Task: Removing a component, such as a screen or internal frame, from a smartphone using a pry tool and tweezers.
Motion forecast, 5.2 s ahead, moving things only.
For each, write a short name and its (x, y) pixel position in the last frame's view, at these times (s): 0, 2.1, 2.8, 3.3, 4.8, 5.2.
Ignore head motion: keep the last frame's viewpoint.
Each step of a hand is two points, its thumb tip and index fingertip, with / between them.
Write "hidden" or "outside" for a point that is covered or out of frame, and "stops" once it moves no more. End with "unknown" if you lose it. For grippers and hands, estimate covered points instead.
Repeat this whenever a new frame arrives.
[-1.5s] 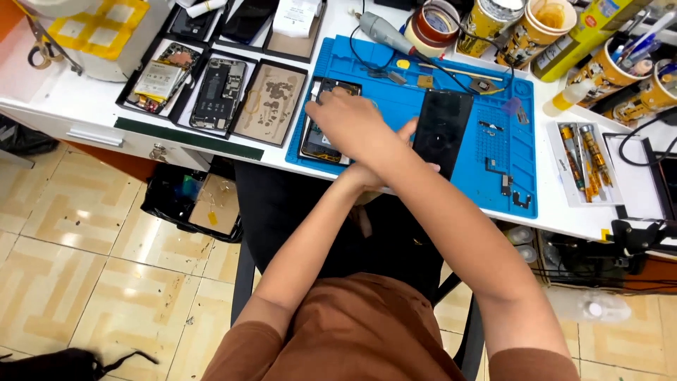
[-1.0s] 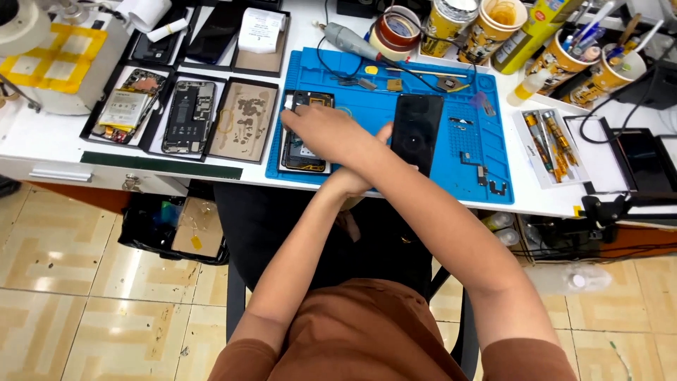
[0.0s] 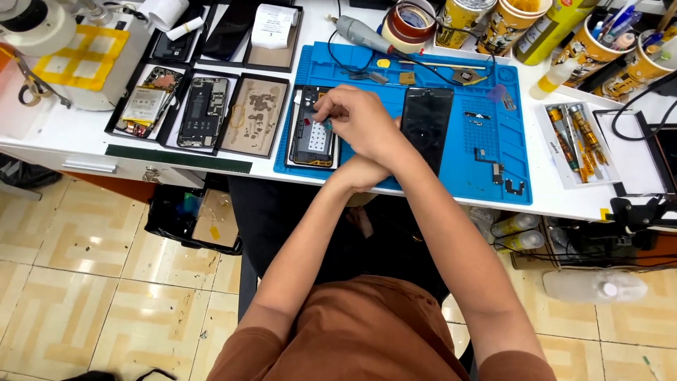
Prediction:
black smartphone with open back: (426, 128) (432, 138) (440, 150) (433, 148) (443, 150) (443, 151)
yellow rubber bands: (330, 112) (353, 121) stops
black charging cable: hidden (426, 204) (431, 217) (427, 213) (436, 219) (435, 220)
left hand: (415, 163)/(415, 137) (431, 165)/(430, 115) (438, 184)/(442, 130) (438, 176)/(433, 122) (441, 183)/(449, 132) (441, 183)/(449, 130)

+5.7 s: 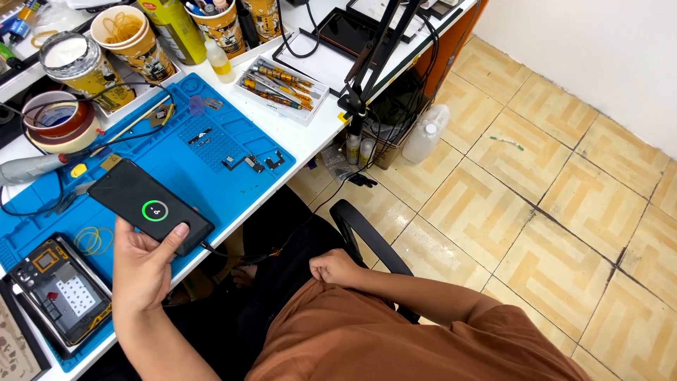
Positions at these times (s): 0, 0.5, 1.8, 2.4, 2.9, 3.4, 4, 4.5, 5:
black smartphone with open back: (150, 206) (141, 207) (150, 205) (141, 209) (139, 211) (180, 285) (128, 235) (125, 223) (129, 226)
black charging cable: (216, 253) (203, 252) (215, 251) (199, 255) (200, 256) (196, 266) (190, 282) (180, 270) (183, 274)
left hand: (180, 228)/(139, 186) (173, 225)/(124, 191) (179, 227)/(139, 186) (175, 229)/(121, 193) (168, 232)/(115, 195) (206, 311)/(171, 270) (156, 260)/(119, 218) (154, 242)/(93, 209) (159, 248)/(102, 205)
right hand: (326, 266)/(320, 278) (317, 265)/(316, 277) (325, 265)/(318, 277) (317, 266)/(315, 277) (314, 267)/(311, 279) (213, 261)/(177, 260) (186, 238)/(162, 233) (186, 233)/(177, 221) (190, 219)/(172, 221)

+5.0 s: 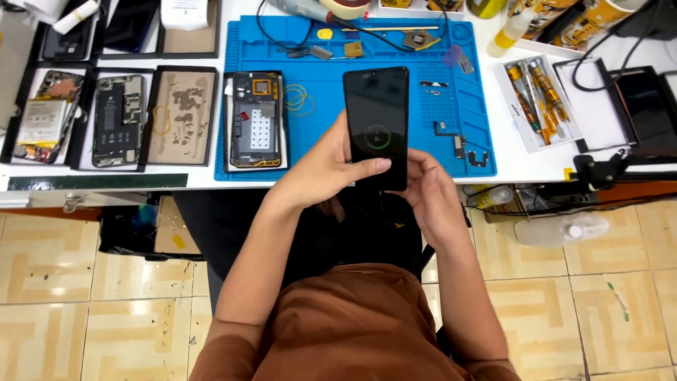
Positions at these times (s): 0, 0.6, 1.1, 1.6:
black smartphone with open back: (377, 128) (396, 191) (411, 169) (418, 156)
left hand: (386, 167)/(377, 95) (411, 231)/(417, 193) (409, 206)/(404, 150) (428, 209)/(418, 166)
right hand: (434, 169)/(395, 148) (426, 259)/(399, 181) (435, 241)/(439, 156) (410, 209)/(468, 155)

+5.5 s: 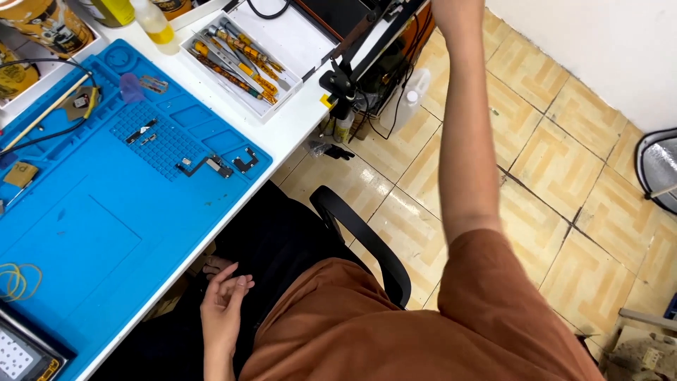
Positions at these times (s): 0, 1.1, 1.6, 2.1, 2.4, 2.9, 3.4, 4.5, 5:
left hand: (241, 279)/(237, 265) (250, 281)/(246, 267) (201, 321)/(207, 335) outside outside (11, 380)/outside outside unknown

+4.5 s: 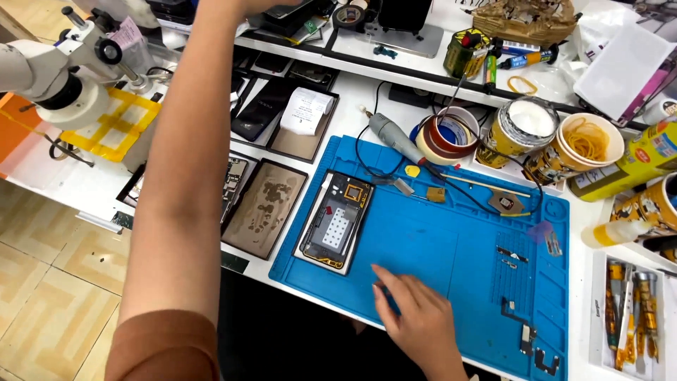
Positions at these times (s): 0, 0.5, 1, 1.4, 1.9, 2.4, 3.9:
black phone screen assembly: hidden hidden hidden (338, 272) (319, 336) (311, 357) outside
right hand: (376, 292)/(375, 268) (375, 291)/(377, 266) (392, 285)/(383, 269) (346, 316)/(339, 292) (337, 366)/(328, 352) (335, 376)/(334, 371) outside

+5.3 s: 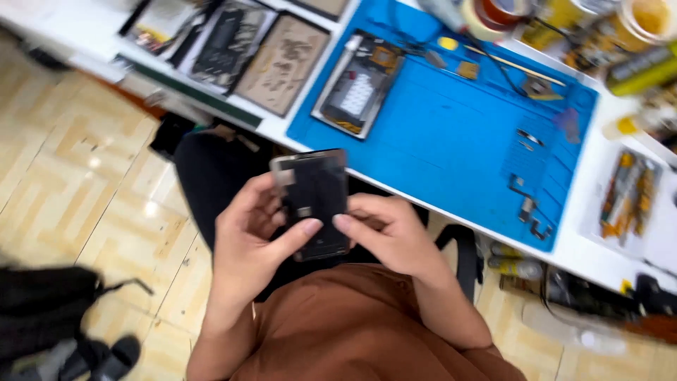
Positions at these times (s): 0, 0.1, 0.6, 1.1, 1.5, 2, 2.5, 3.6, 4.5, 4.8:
black phone screen assembly: (313, 204) (333, 198) (456, 181) (458, 172) (459, 168) (468, 161) stops
pry tool with amber-taped handle: hidden hidden hidden (640, 195) (663, 194) (543, 272) (508, 223) stops
left hand: (321, 221)/(299, 174) (340, 207)/(322, 170) (468, 179)/(463, 130) (472, 179)/(474, 134) (452, 200)/(468, 137) (454, 183)/(493, 142) (447, 176)/(490, 146) (452, 162)/(491, 147) stops
right hand: (342, 219)/(329, 216) (358, 217)/(349, 215) outside (630, 216)/(643, 212) (668, 228)/(672, 215) (525, 251)/(531, 242) (495, 206)/(495, 197) stops

